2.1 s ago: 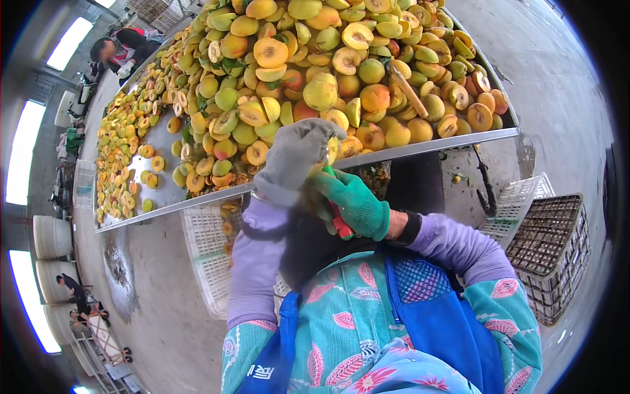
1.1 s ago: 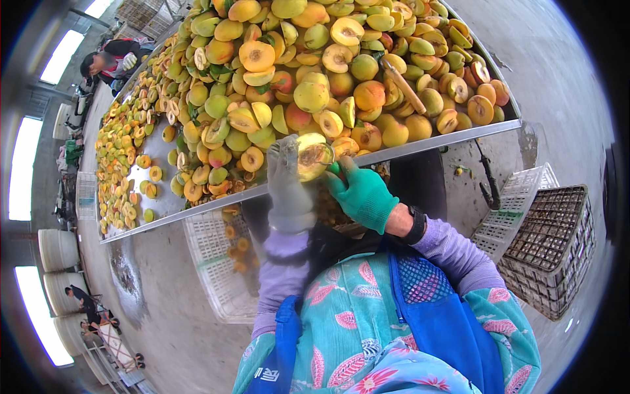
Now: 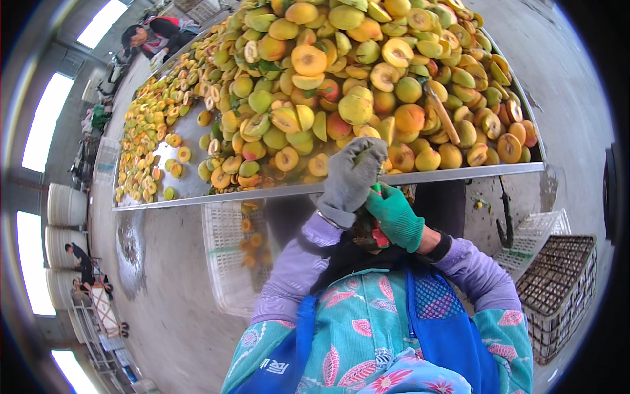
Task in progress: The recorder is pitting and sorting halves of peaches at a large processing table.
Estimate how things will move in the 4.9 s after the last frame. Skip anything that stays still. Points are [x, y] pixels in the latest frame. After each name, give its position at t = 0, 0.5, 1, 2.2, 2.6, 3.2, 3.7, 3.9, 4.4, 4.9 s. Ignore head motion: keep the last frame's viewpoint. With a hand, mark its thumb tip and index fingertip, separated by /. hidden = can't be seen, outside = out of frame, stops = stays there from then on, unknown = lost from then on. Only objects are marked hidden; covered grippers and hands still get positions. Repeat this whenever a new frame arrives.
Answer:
red-handled pitting knife: [378, 223] [375, 217] [376, 201] [455, 6] outside hidden hidden hidden hidden hidden
wooden-handled pitting knife: [443, 115] [443, 115] [443, 115] [443, 115] [443, 115] [443, 115] [443, 115] [443, 115] [443, 115] [461, 107]
yellow-green peach half: [366, 158] [377, 162] [354, 143] [341, 178] [342, 172] [344, 162] [283, 203] [245, 241] [249, 213] [249, 213]
yellow peach half: [369, 136] [369, 136] [369, 136] [369, 136] [369, 136] [369, 136] [369, 136] [369, 136] [369, 136] [360, 127]
left hand: [377, 148]/[380, 152] [376, 143]/[383, 144] [346, 120]/[368, 122] [357, 180]/[354, 162] [372, 172]/[361, 150] [356, 163]/[350, 145] [249, 195]/[282, 181] [231, 231]/[232, 227] [334, 159]/[331, 147] [362, 129]/[359, 113]
right hand: [359, 194]/[357, 201] [360, 184]/[354, 195] [357, 182]/[352, 194] outside outside [436, 10]/[430, 16] [401, 144]/[417, 141] [403, 138]/[408, 131] [398, 137]/[410, 126] [450, 109]/[457, 109]

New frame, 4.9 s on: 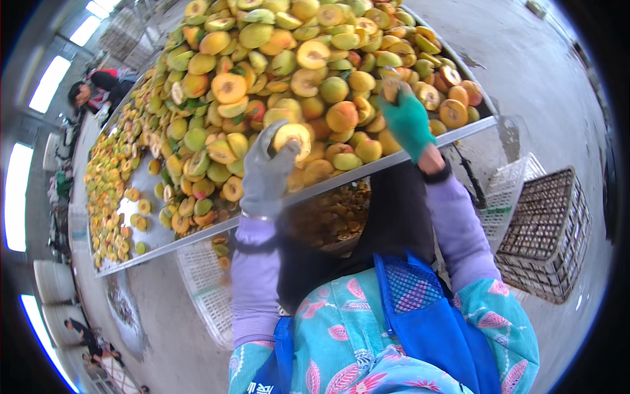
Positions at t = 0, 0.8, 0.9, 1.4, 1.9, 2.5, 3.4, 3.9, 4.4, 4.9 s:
wooden-handled pitting knife: [391, 91] [302, 209] [301, 208] [304, 217] [303, 232] [314, 239] [314, 227] [286, 212] [291, 212] [286, 219]
yellow peach half: [292, 141] [283, 205] [285, 207] [292, 204] [288, 201] [293, 187] hidden hidden hidden hidden
golden peach half: hidden hidden hidden hidden hidden hidden [238, 186] [272, 206] [266, 209] [270, 214]
left hand: [293, 143]/[288, 127] [288, 203]/[283, 189] [288, 205]/[281, 191] [285, 197]/[289, 187] [273, 178]/[291, 185] [288, 169]/[304, 176] [245, 194]/[228, 181] [278, 200]/[268, 187] [247, 201]/[261, 190] [245, 201]/[265, 193]
right hand: [380, 96]/[388, 93] [306, 219]/[312, 205] [304, 220]/[311, 207] [303, 233]/[313, 224] [286, 219]/[292, 232] [289, 204]/[293, 228] [295, 206]/[298, 225] [279, 226]/[294, 221] [288, 223]/[302, 220] [283, 228]/[298, 222]

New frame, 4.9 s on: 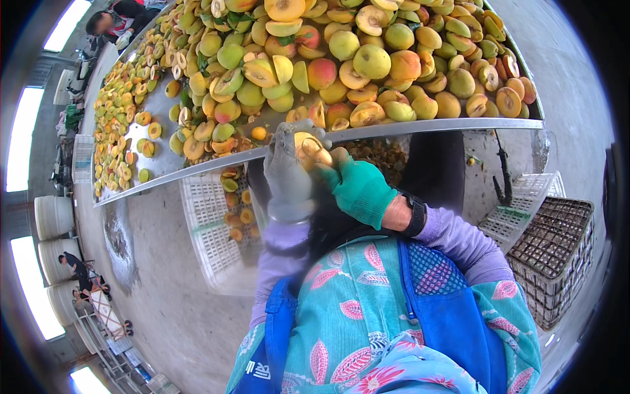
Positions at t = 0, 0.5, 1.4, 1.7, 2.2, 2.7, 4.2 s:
wooden-handled pitting knife: [324, 159] [325, 162] [333, 181] [359, 168] [313, 131] [315, 139] [348, 157]
golden peach half: [308, 149] [315, 142] [326, 131] [225, 168] hidden hidden hidden
large yellow peach half: [260, 72] [260, 72] [260, 72] [260, 72] [266, 99] [302, 126] [343, 106]
left hand: [282, 129]/[306, 124] [295, 127]/[313, 123] [328, 105]/[338, 113] [240, 152]/[226, 138] [268, 92]/[263, 86] [282, 115]/[294, 105] [337, 82]/[344, 89]
right hand: [320, 168]/[336, 165] [319, 168]/[327, 167] [322, 143]/[305, 174] [355, 143]/[348, 167] [311, 141]/[324, 124] [312, 150]/[324, 139] [342, 117]/[332, 148]

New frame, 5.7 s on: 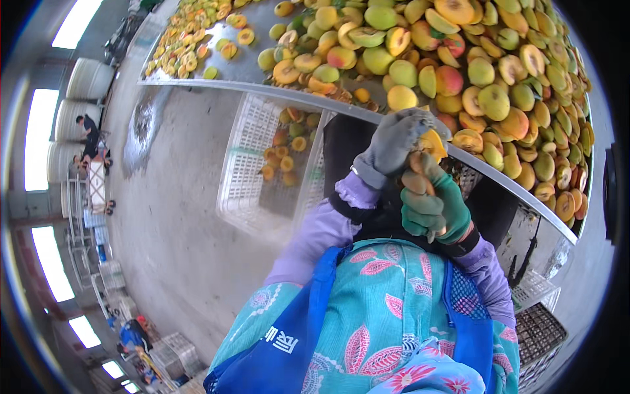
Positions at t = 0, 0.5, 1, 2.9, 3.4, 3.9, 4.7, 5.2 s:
wooden-handled pitting knife: [423, 187] [427, 185] [445, 171] [430, 162] [447, 174] [423, 118] [413, 142] [418, 162]
round yellow peach half: [402, 98] [402, 98] [399, 96] [404, 124] hidden hidden hidden hidden
green-skinned peach half: [326, 74] [326, 74] [326, 74] [326, 74] [329, 59] [394, 87] [423, 123] [429, 127]
left hand: [423, 114]/[442, 127] [310, 113]/[300, 112] [399, 105]/[397, 82] [407, 119]/[414, 112] [335, 67]/[323, 57] [405, 92]/[406, 69] [414, 95]/[428, 109] [439, 100]/[439, 113]
right hand: [427, 156]/[424, 188] [426, 158]/[413, 182] [455, 139]/[434, 159] [445, 143]/[437, 169] [450, 143]/[436, 153] [425, 125]/[431, 130] [404, 148]/[415, 146] [418, 130]/[405, 143]

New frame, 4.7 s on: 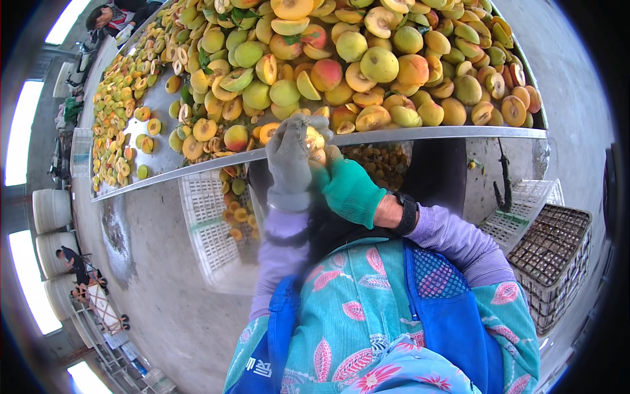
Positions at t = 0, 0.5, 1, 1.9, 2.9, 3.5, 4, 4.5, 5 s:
wooden-handled pitting knife: [319, 158] [330, 174] [333, 168] [333, 126] [330, 128] [334, 135] [360, 176] [360, 189] [313, 146]
green-skinned peach half: [314, 138] [324, 136] [331, 120] [332, 109] [320, 113] [332, 115] [349, 122] [241, 172] hidden
orange peach half: [270, 133] [270, 133] [270, 133] [270, 133] [270, 133] [270, 133] [270, 133] [270, 133] [296, 131]
left hand: [291, 119]/[315, 120] [319, 105]/[330, 116] [337, 98]/[342, 109] [320, 93]/[334, 100] [287, 91]/[320, 90] [302, 90]/[333, 98] [347, 91]/[367, 119] [256, 152]/[246, 143] [289, 129]/[288, 116]
right hand: [312, 169]/[324, 159] [313, 147]/[311, 164] [324, 129]/[308, 155] [323, 131]/[321, 131] [319, 137]/[336, 134] [327, 144]/[339, 133] [348, 134]/[344, 159] [343, 161]/[345, 188] [314, 158]/[328, 155]

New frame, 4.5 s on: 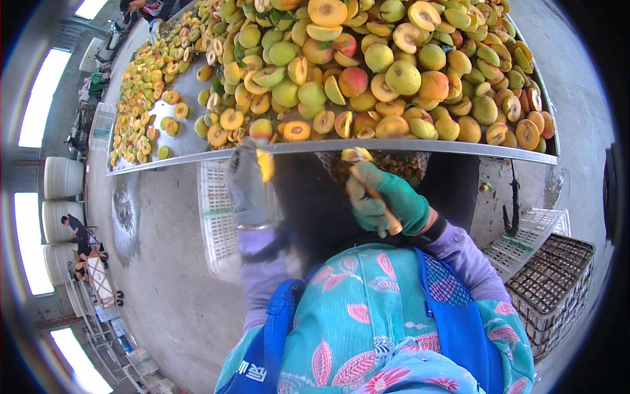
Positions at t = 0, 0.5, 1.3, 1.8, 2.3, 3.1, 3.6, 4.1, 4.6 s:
wooden-handled pitting knife: [374, 194] [334, 149] [345, 164] [342, 160] [352, 198] [361, 181] [357, 175] [361, 181] [354, 189]
orange peach half: [296, 131] [320, 132] [344, 147] [341, 146] [353, 151] [363, 143] [362, 139] [342, 138] hidden
left hand: [280, 148]/[271, 139] [314, 130]/[314, 119] [333, 129]/[345, 133] [316, 127]/[340, 126] [341, 124]/[361, 137] [355, 115]/[372, 138] [356, 116]/[372, 136] [317, 117]/[345, 118] [272, 128]/[250, 119]
right hand: [361, 166]/[360, 191] [334, 160]/[347, 160] [336, 167]/[345, 165] [336, 165]/[345, 169] [346, 161]/[332, 186] [355, 145]/[351, 173] [349, 141]/[340, 168] [355, 150]/[362, 183] [345, 155]/[339, 183]

